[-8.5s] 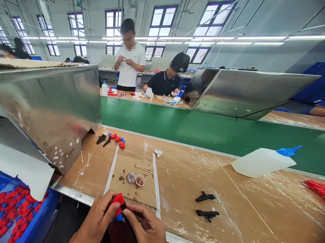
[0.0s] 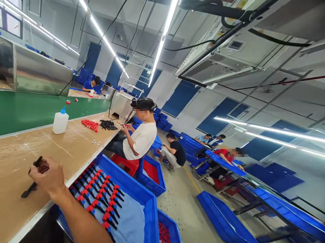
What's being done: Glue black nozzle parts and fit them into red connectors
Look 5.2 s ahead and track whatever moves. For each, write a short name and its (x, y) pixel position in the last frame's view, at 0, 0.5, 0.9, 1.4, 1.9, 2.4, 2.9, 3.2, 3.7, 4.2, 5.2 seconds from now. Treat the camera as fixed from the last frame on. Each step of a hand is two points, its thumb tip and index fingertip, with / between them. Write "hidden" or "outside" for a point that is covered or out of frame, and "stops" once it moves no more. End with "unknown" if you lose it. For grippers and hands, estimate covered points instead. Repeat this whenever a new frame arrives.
black nozzle part: (39, 164) outside hidden hidden hidden hidden hidden hidden hidden hidden hidden
right hand: (31, 169)/(32, 162) outside unknown

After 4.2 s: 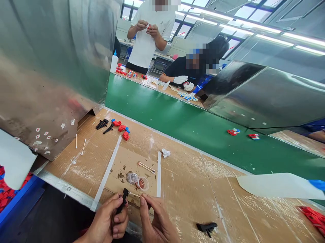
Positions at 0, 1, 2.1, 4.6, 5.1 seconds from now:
cotton swab: (135, 195) (133, 196) (148, 191) hidden hidden
black nozzle part: (122, 201) (122, 201) (121, 201) hidden (121, 219)
red connector with blue tip: (116, 123) (116, 123) (116, 123) (195, 198) (180, 217)
right hand: (141, 201)/(142, 197) (140, 200)/(139, 197) (155, 196)/(158, 192) (193, 196)/(190, 184) (182, 222)/(178, 214)

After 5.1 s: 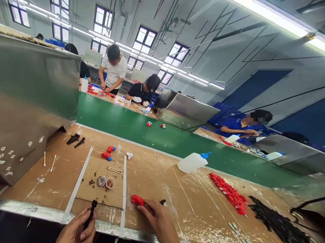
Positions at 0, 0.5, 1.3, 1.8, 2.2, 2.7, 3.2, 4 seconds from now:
black nozzle part: (90, 213) (88, 210) (89, 209) (89, 210) (90, 210) (88, 211) (83, 210) (86, 215)
red connector with blue tip: (138, 200) (139, 194) (138, 195) (135, 204) (130, 204) (121, 156) (117, 155) (117, 155)
black nozzle part: (161, 203) (161, 203) (161, 203) (161, 203) (161, 203) (161, 203) (156, 197) (159, 208)
left hand: (92, 207)/(96, 218) (89, 205)/(93, 214) (90, 205)/(95, 214) (91, 204)/(95, 214) (91, 205)/(95, 215) (89, 205)/(94, 213) (84, 207)/(89, 215) (88, 210)/(91, 218)
right hand: (141, 205)/(140, 202) (139, 199)/(139, 194) (141, 202)/(138, 197) (137, 210)/(132, 206) (135, 210)/(130, 204) (121, 157)/(121, 156) (147, 190)/(152, 186) (153, 204)/(154, 200)

